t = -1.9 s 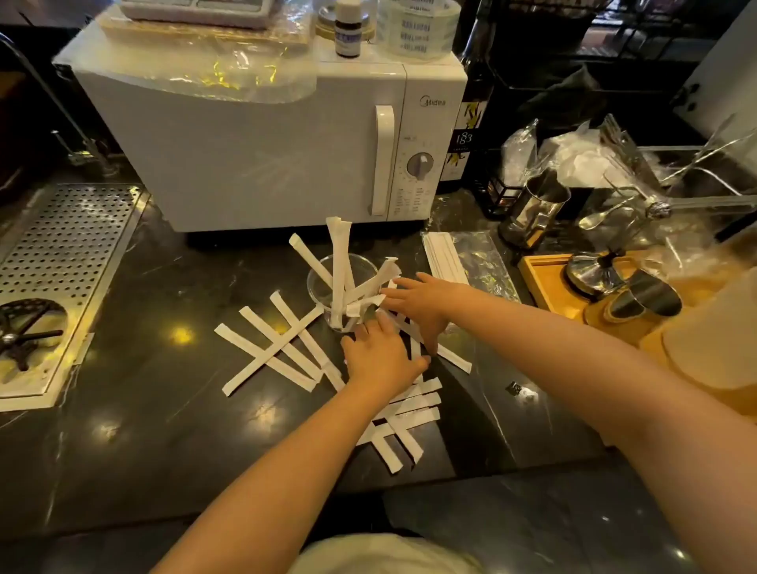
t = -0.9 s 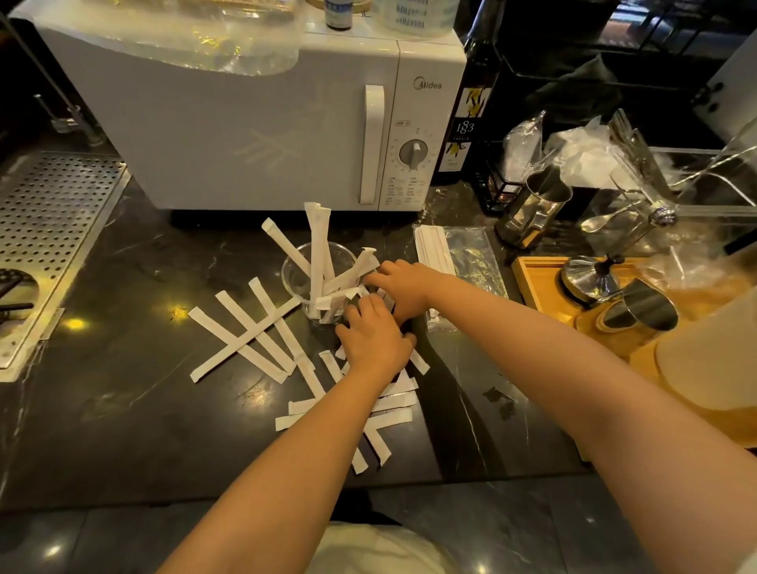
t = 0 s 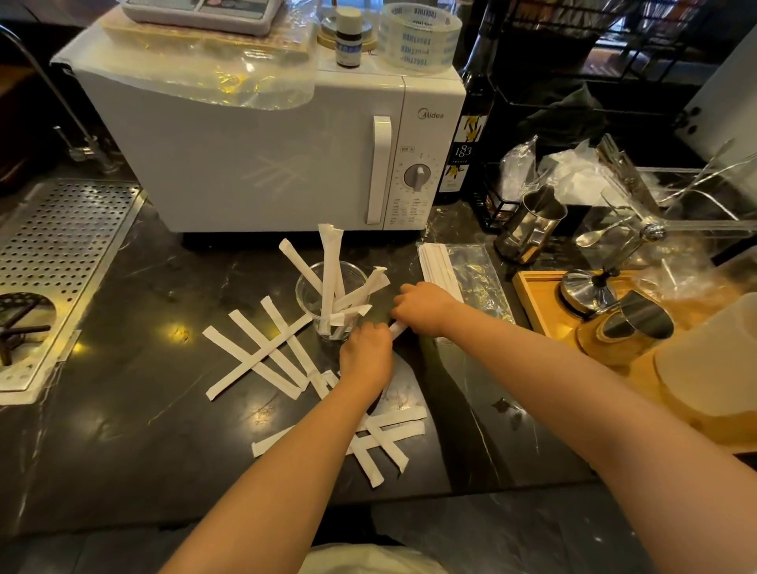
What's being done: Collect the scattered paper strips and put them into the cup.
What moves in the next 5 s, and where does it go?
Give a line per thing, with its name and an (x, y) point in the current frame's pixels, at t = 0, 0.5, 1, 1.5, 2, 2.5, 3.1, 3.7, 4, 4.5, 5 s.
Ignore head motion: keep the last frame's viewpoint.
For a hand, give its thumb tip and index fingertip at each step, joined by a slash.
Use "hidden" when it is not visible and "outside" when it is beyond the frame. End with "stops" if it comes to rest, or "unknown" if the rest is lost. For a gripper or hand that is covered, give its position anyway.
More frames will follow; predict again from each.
bunch of white paper strips: (394, 331) (412, 318) (374, 355) (234, 371) (219, 398) (207, 396) (197, 385) (172, 360) (185, 368) (146, 373) (139, 381)
bunch of white paper strips: (376, 432) (376, 432) (376, 432) (376, 432) (353, 423) (358, 411) (356, 383) (253, 375) (237, 373) hidden hidden
left hand: (377, 337)/(375, 329) (413, 318)/(406, 320) (388, 337)/(401, 365) (245, 350)/(257, 388) (228, 369)/(236, 410) (217, 369)/(224, 407) (208, 358)/(215, 392) (201, 345)/(210, 340) (189, 343)/(197, 336) (149, 344)/(169, 354) (149, 349)/(154, 358)
right hand: (406, 320)/(396, 312) (430, 278)/(429, 266) (358, 297)/(342, 283) (288, 394)/(284, 315) (330, 460)/(344, 377) (361, 415)/(362, 395) (348, 399)/(360, 407) (188, 379)/(214, 391) (177, 367)/(196, 375) (221, 340)/(249, 323) (226, 359)/(266, 319)

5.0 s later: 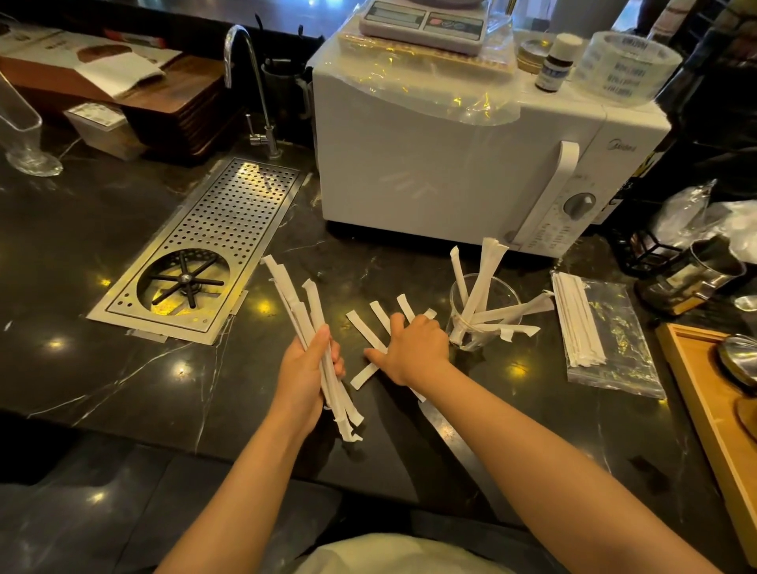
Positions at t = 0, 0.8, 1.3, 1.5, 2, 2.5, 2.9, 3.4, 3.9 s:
bunch of white paper strips: (317, 349) (321, 355) (323, 353) (337, 345) (372, 343) (386, 336) (395, 345) (392, 342) (393, 336)
left hand: (327, 322)/(333, 332) (334, 332)/(339, 336) (355, 333)/(341, 344) (369, 327)/(367, 324) (396, 329)/(398, 322) (416, 333)/(428, 332) (410, 342)/(428, 335) (405, 354)/(418, 322) (415, 338)/(418, 311)
right hand: (368, 345)/(403, 315) (400, 356)/(399, 343) (389, 353)/(396, 356) (374, 353)/(370, 352) (369, 351)/(365, 347) (359, 355)/(369, 316) (365, 348)/(367, 319) (366, 337)/(358, 328) (368, 315)/(361, 307)

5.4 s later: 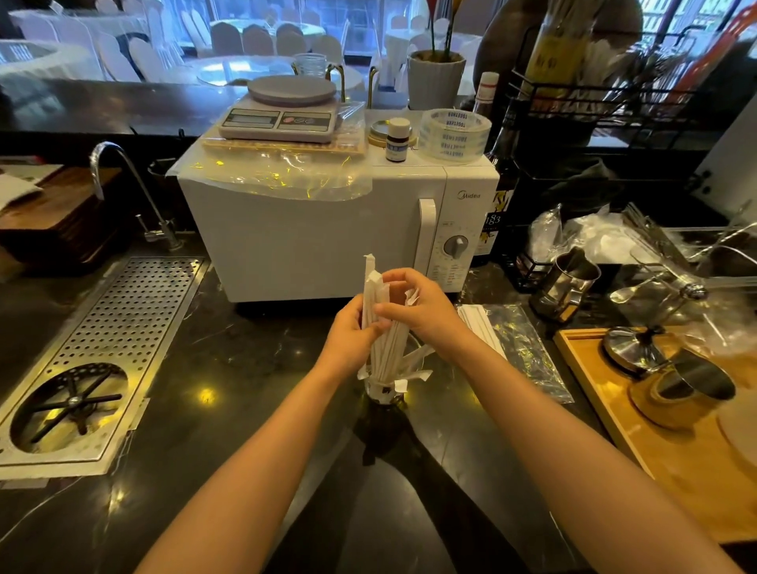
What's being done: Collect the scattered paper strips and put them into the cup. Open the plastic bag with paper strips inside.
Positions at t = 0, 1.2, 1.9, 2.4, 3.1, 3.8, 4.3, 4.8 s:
bunch of white paper strips: (381, 334) (382, 343) (390, 347) stops
flat stack of white paper strips: (480, 329) (480, 329) (480, 329) (480, 329) (480, 329) (480, 329) (495, 341) (505, 347)
left hand: (389, 311)/(388, 286) (374, 306)/(346, 258) (380, 310)/(367, 273) (373, 308)/(362, 271) (441, 303)/(434, 254) (525, 416)/(518, 378) (514, 398)/(512, 390) (512, 396)/(512, 391)
right hand: (373, 301)/(374, 277) (393, 304)/(379, 283) (379, 316)/(383, 288) (386, 324)/(388, 284) (434, 300)/(446, 260) (551, 390)/(563, 360) (555, 394)/(560, 374) (555, 388)/(551, 381)

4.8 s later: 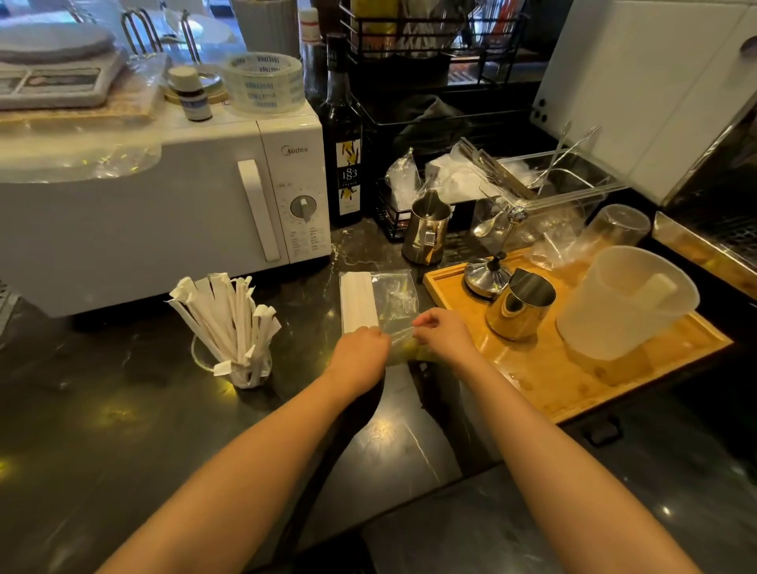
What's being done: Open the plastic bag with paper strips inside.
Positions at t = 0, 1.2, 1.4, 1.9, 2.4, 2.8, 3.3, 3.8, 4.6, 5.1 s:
clear plastic zip bag: (380, 311) (345, 381) (341, 393) (336, 391) (339, 393) (342, 392) (344, 393) (338, 390) (345, 386) (343, 378)
flat stack of white paper strips: (358, 302) (317, 438) (317, 452) (310, 450) (314, 447) (313, 450) (312, 450) (303, 444) (315, 436) (312, 431)
left hand: (374, 347)/(377, 342) (353, 320)/(355, 344) (354, 337)/(354, 362) (344, 336)/(348, 357) (360, 340)/(349, 354) (357, 330)/(357, 365) (359, 338)/(368, 364) (351, 344)/(353, 360) (367, 344)/(356, 358) (357, 322)/(357, 341)
right hand: (414, 330)/(410, 324) (322, 345)/(340, 351) (326, 356)/(338, 364) (334, 340)/(329, 367) (327, 373)/(317, 370) (339, 359)/(348, 376) (327, 362)/(344, 366) (322, 360)/(343, 353) (355, 330)/(348, 352) (363, 321)/(354, 341)

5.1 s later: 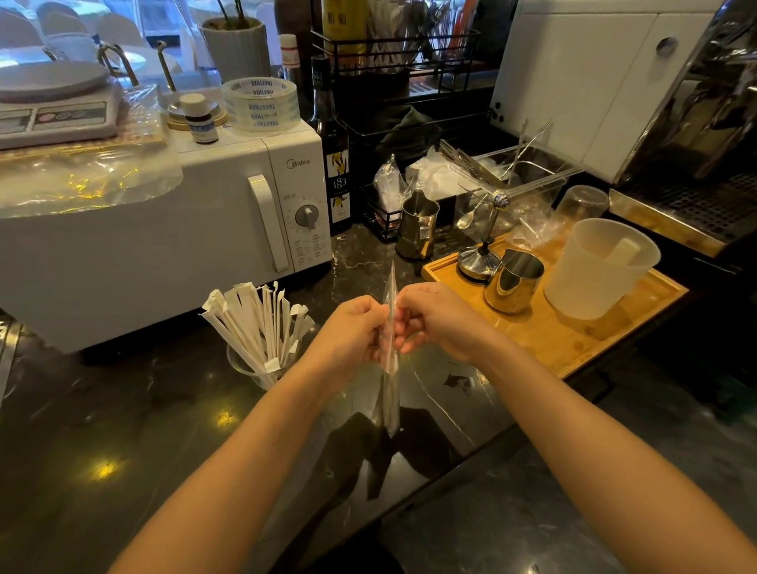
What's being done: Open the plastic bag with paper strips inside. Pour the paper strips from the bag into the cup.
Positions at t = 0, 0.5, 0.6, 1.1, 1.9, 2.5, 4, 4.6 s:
clear plastic zip bag: (389, 355) (390, 354) (390, 353) (395, 336) (414, 314) (438, 336) (231, 259) (233, 264)
flat stack of white paper strips: (389, 391) (391, 390) (391, 391) (393, 366) (412, 334) (413, 337) (235, 284) (257, 324)
left hand: (392, 305)/(398, 319) (391, 306)/(400, 323) (391, 300)/(405, 322) (380, 301)/(390, 311) (373, 256)/(373, 281) (475, 264)/(457, 278) (217, 267)/(211, 223) (217, 273)/(223, 252)
right hand: (395, 304)/(394, 321) (384, 300)/(387, 324) (383, 296)/(386, 321) (401, 291)/(409, 313) (465, 313)/(475, 325) (455, 271)/(393, 307) (222, 263)/(202, 193) (235, 271)/(209, 243)

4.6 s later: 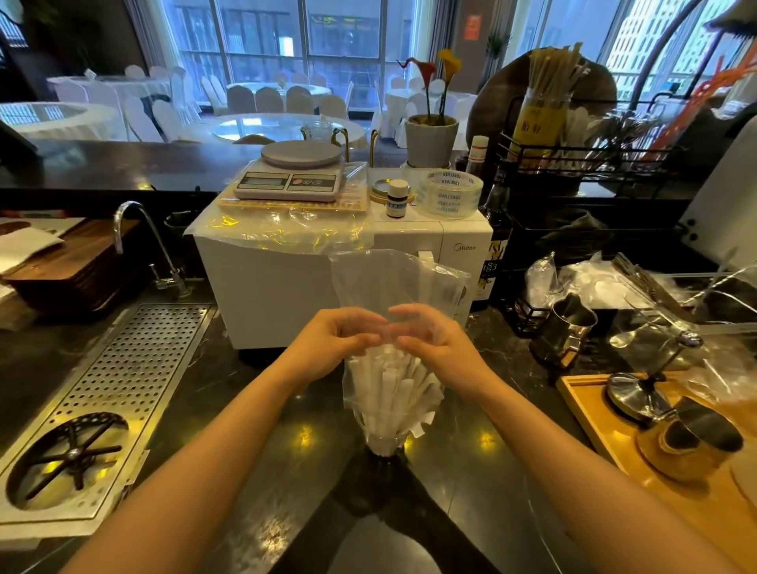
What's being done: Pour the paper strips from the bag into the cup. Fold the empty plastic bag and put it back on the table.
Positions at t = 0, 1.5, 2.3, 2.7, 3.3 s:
clear plastic zip bag: (396, 331) (533, 293) (511, 407) (500, 417) (501, 415)
left hand: (380, 334)/(392, 319) (487, 310)/(478, 262) (514, 454)/(489, 397) (500, 453)/(476, 410) (505, 456)/(473, 412)
right hand: (394, 337)/(385, 309) (581, 270)/(563, 290) (538, 382)/(543, 394) (527, 404)/(538, 390) (516, 435)/(525, 400)

